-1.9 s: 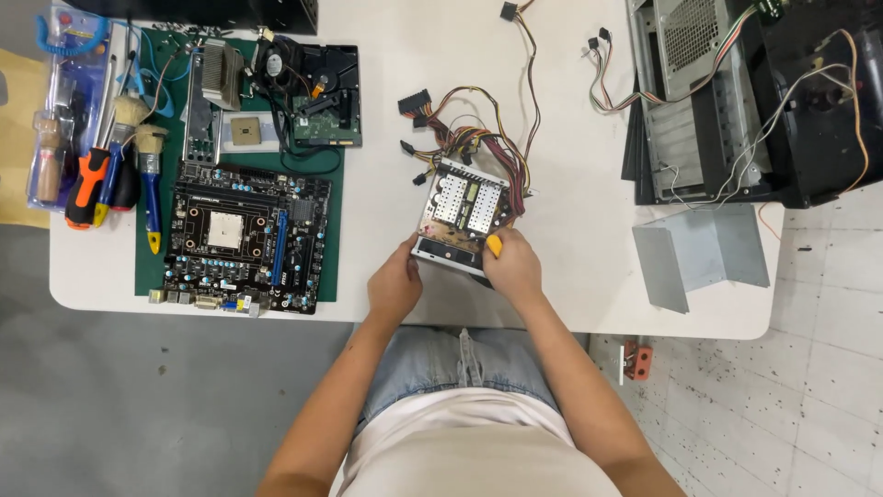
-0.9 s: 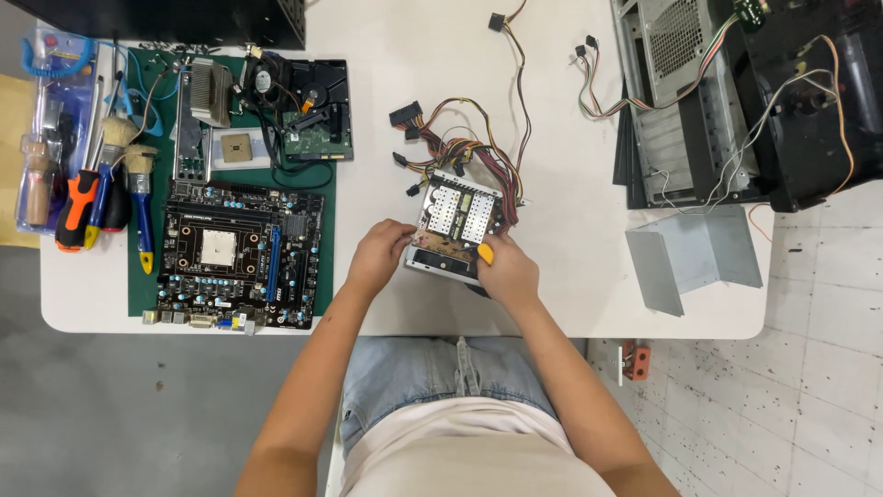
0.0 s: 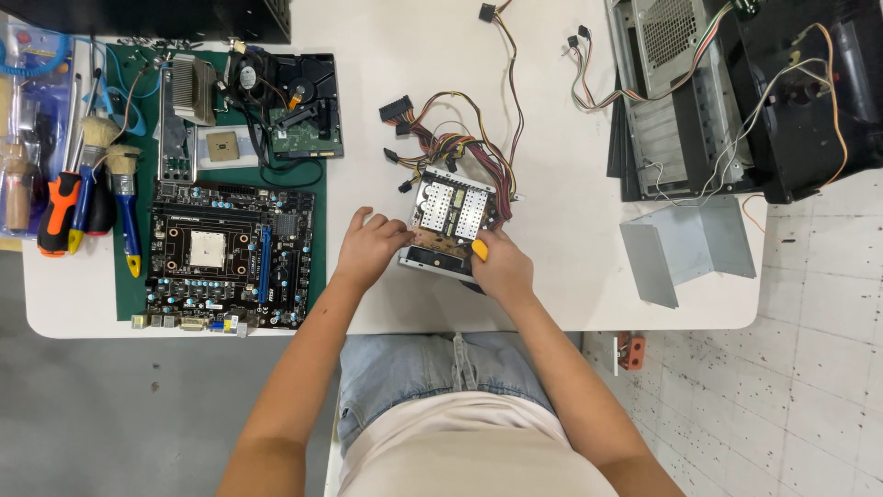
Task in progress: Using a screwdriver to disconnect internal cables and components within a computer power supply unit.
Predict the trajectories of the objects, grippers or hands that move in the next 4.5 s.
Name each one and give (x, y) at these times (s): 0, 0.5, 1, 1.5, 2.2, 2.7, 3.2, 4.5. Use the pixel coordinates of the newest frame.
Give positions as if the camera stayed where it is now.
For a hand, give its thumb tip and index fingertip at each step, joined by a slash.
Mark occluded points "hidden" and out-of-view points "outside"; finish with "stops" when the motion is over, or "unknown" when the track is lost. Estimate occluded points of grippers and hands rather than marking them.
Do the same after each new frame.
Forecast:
yellow-handled screwdriver: (480, 250) (480, 251) (480, 251) (479, 250) (486, 244) (437, 247) (436, 247) (404, 243)
left hand: (407, 240)/(408, 235) (412, 240)/(406, 235) (411, 240)/(407, 233) (409, 239)/(407, 235) (407, 241)/(408, 236) (407, 242)/(406, 236) (407, 242)/(407, 236) (397, 257)/(408, 243)
right hand: (475, 255)/(475, 240) (475, 255)/(475, 240) (474, 255)/(475, 243) (472, 253)/(475, 240) (478, 242)/(489, 233) (430, 247)/(439, 242) (430, 247)/(439, 241) (395, 248)/(416, 251)

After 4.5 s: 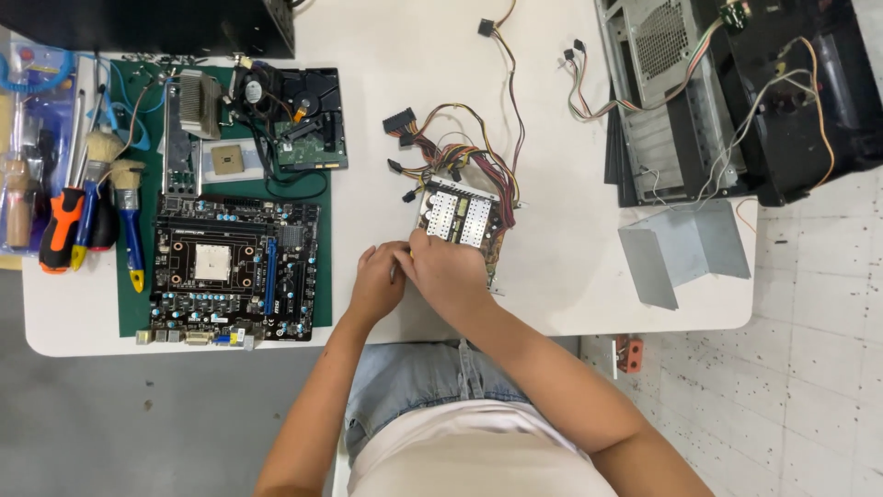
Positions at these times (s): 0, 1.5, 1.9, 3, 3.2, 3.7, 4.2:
yellow-handled screwdriver: (413, 250) hidden (437, 255) (432, 242) (428, 249) (573, 222) (538, 240)
left hand: (402, 265)/(413, 251) (418, 285)/(412, 265) (435, 289)/(423, 279) (437, 289)/(424, 281) (436, 289)/(424, 281) (456, 296)/(430, 249) (447, 274)/(414, 251)
right hand: (404, 255)/(425, 258) (427, 256)/(431, 269) (452, 270)/(461, 257) (453, 269)/(437, 255) (434, 257)/(440, 245) (610, 229)/(567, 245) (537, 257)/(515, 277)

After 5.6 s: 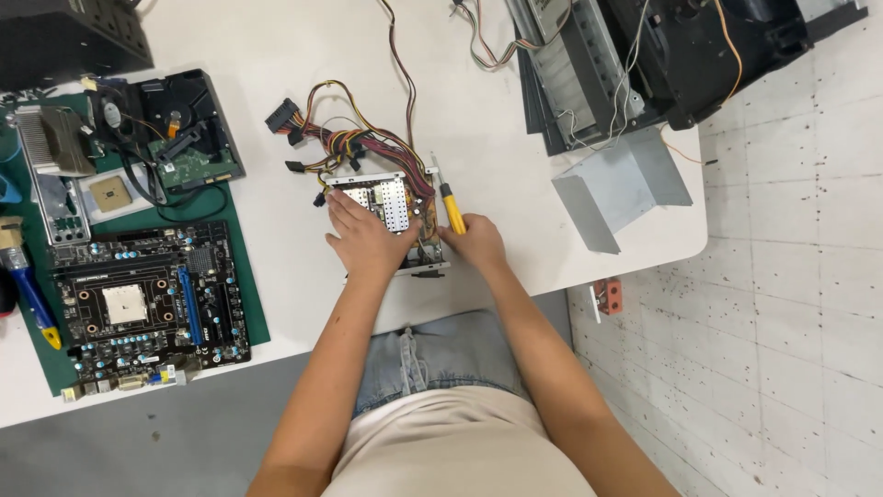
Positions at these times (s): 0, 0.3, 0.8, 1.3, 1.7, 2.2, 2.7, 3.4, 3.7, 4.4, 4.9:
yellow-handled screwdriver: (451, 208) (445, 206) (447, 203) (445, 202) (437, 191) (444, 192) (395, 197) (326, 192) (314, 197) (322, 187) (307, 177)
left hand: (417, 225)/(337, 194) (412, 227)/(336, 194) (405, 229)/(333, 194) (409, 226)/(332, 193) (413, 223)/(332, 193) (389, 218)/(329, 193) (328, 216)/(329, 195) (333, 212)/(327, 194) (335, 215)/(331, 191) (334, 215)/(335, 192) (326, 218)/(329, 199)
right hand: (439, 231)/(454, 237) (441, 234)/(448, 234) (438, 225)/(456, 225) (435, 224)/(456, 221) (426, 226)/(446, 205) (432, 222)/(447, 204) (419, 207)/(424, 188) (326, 201)/(333, 186) (317, 207)/(322, 193) (322, 192)/(336, 189) (322, 192)/(316, 189)

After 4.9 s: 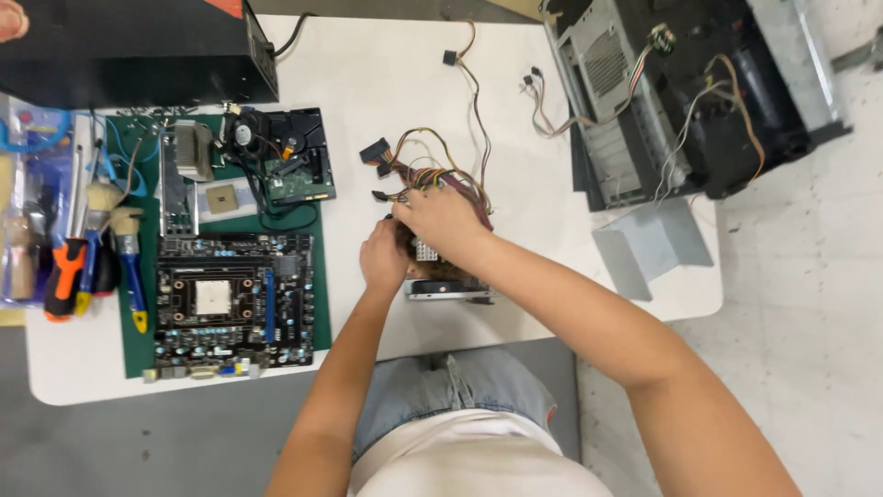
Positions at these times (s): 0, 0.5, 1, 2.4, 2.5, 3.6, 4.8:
yellow-handled screwdriver: (402, 200) (407, 225) hidden hidden (400, 221) (447, 271) (417, 275)
left hand: (394, 240)/(399, 224) (396, 234)/(398, 218) (400, 233)/(398, 199) (408, 222)/(406, 211) (407, 229)/(402, 213) (390, 223)/(391, 222) (403, 278)/(404, 270)
right hand: (412, 214)/(407, 212) (395, 240)/(401, 188) (403, 215)/(402, 205) (405, 224)/(402, 204) (397, 242)/(398, 203) (459, 273)/(459, 260) (423, 288)/(429, 279)

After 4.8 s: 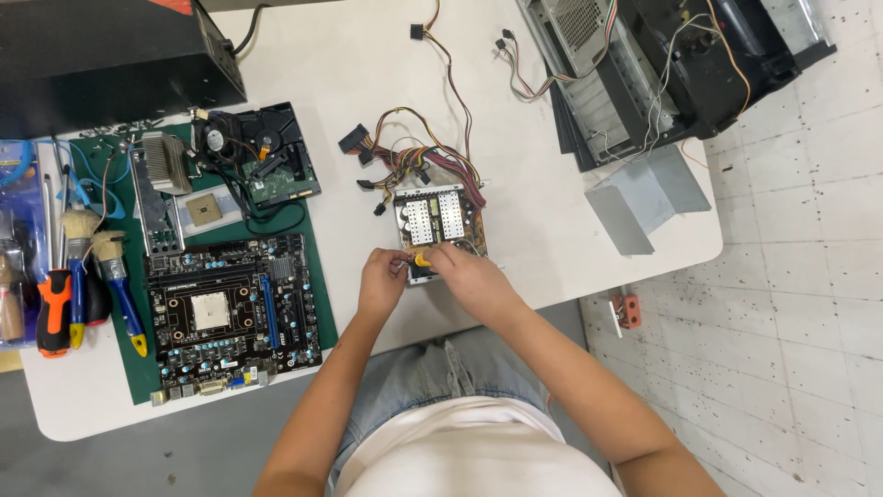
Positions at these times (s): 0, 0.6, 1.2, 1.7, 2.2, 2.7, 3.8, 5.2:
yellow-handled screwdriver: (421, 258) hidden hidden (415, 256) hidden hidden (475, 221) (485, 243)
left hand: (405, 266)/(406, 258) (401, 268)/(402, 258) (404, 267)/(403, 254) (409, 268)/(409, 250) (418, 271)/(416, 249) (420, 267)/(418, 251) (406, 266)/(407, 259) (405, 253)/(405, 240)
right hand: (429, 271)/(433, 261) (413, 285)/(402, 263) (412, 261)/(401, 255) (403, 271)/(417, 237) (420, 257)/(420, 245) (420, 256)/(412, 249) (486, 216)/(488, 207) (470, 238)/(472, 220)

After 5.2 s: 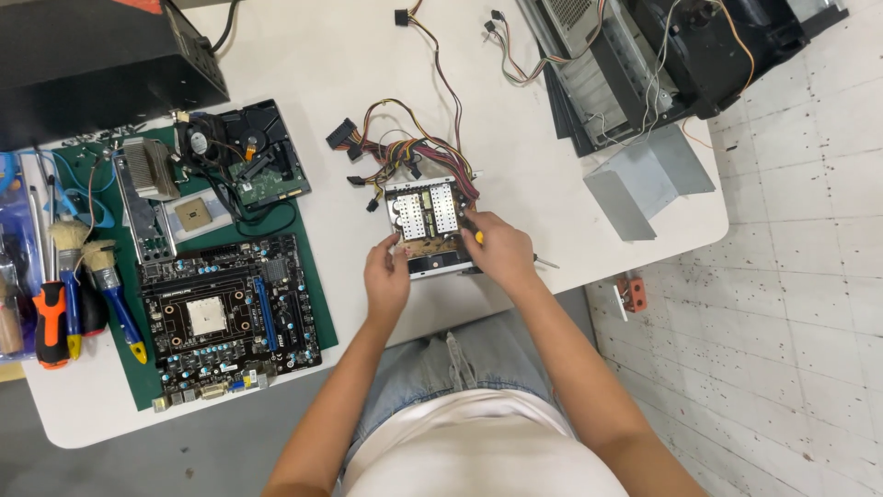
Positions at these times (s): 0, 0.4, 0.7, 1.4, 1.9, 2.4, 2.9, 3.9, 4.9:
yellow-handled screwdriver: (480, 237) (471, 235) (471, 233) (473, 233) (474, 238) (562, 216) (590, 230) (463, 243) (463, 241)
left hand: (399, 250)/(399, 237) (421, 248)/(390, 226) (419, 250)/(399, 220) (419, 250)/(400, 218) (410, 251)/(393, 221) (365, 259)/(358, 242) (355, 266)/(366, 254) (396, 227)/(387, 225) (396, 227)/(387, 224)
right hand: (465, 232)/(467, 214) (453, 226)/(457, 214) (454, 225)/(455, 215) (456, 228)/(456, 215) (461, 236)/(450, 218) (553, 219)/(551, 213) (583, 234)/(591, 226) (450, 238)/(449, 223) (459, 241)/(452, 222)

